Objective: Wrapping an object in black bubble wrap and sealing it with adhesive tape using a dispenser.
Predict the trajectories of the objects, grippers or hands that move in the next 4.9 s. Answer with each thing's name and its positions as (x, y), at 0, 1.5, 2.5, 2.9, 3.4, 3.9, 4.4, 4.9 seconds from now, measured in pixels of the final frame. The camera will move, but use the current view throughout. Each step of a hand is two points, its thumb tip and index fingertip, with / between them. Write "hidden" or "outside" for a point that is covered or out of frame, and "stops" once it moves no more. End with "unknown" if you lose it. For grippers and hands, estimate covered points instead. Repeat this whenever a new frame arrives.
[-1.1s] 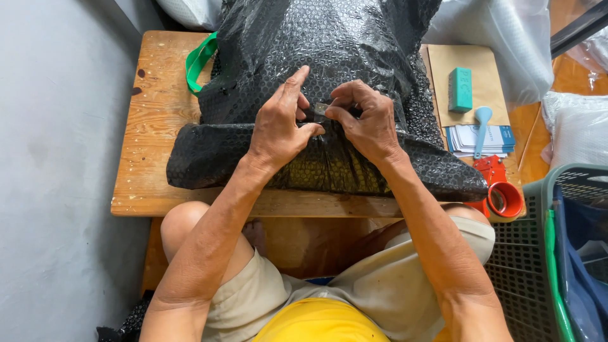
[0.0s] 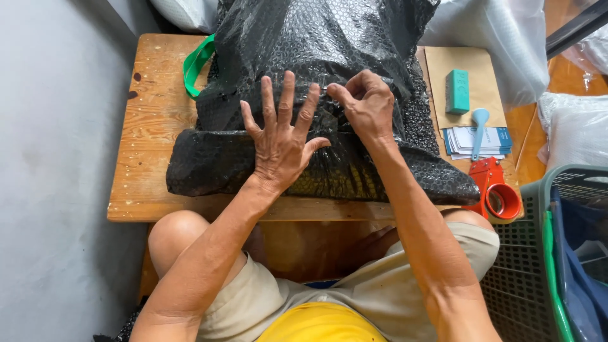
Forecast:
black bubble-wrapped package: (312, 103) (320, 97) (323, 95) (325, 95) (327, 95) (323, 93) (321, 94) (322, 102)
strip of clear tape: (324, 93) (336, 107) hidden hidden hidden hidden hidden hidden
left hand: (331, 139)/(314, 87) (317, 115)/(290, 74) (322, 115)/(286, 74) (324, 120)/(288, 75) (322, 133)/(295, 77) (313, 133)/(288, 75) (315, 132)/(288, 74) (315, 143)/(286, 75)
right hand: (329, 89)/(347, 95) (332, 115)/(347, 97) (338, 124)/(345, 99) (320, 135)/(347, 99) (325, 136)/(349, 99) (330, 133)/(346, 99) (339, 134)/(345, 99) (337, 149)/(342, 99)

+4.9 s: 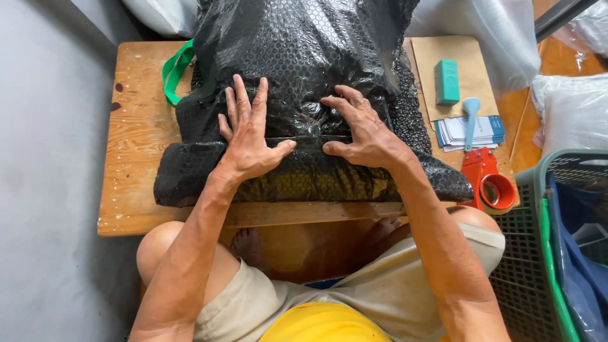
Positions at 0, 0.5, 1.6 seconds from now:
left hand: (298, 147)/(264, 80) (300, 143)/(262, 78) (286, 115)/(257, 80)
right hand: (320, 152)/(323, 101) (317, 148)/(323, 102) (285, 170)/(299, 118)

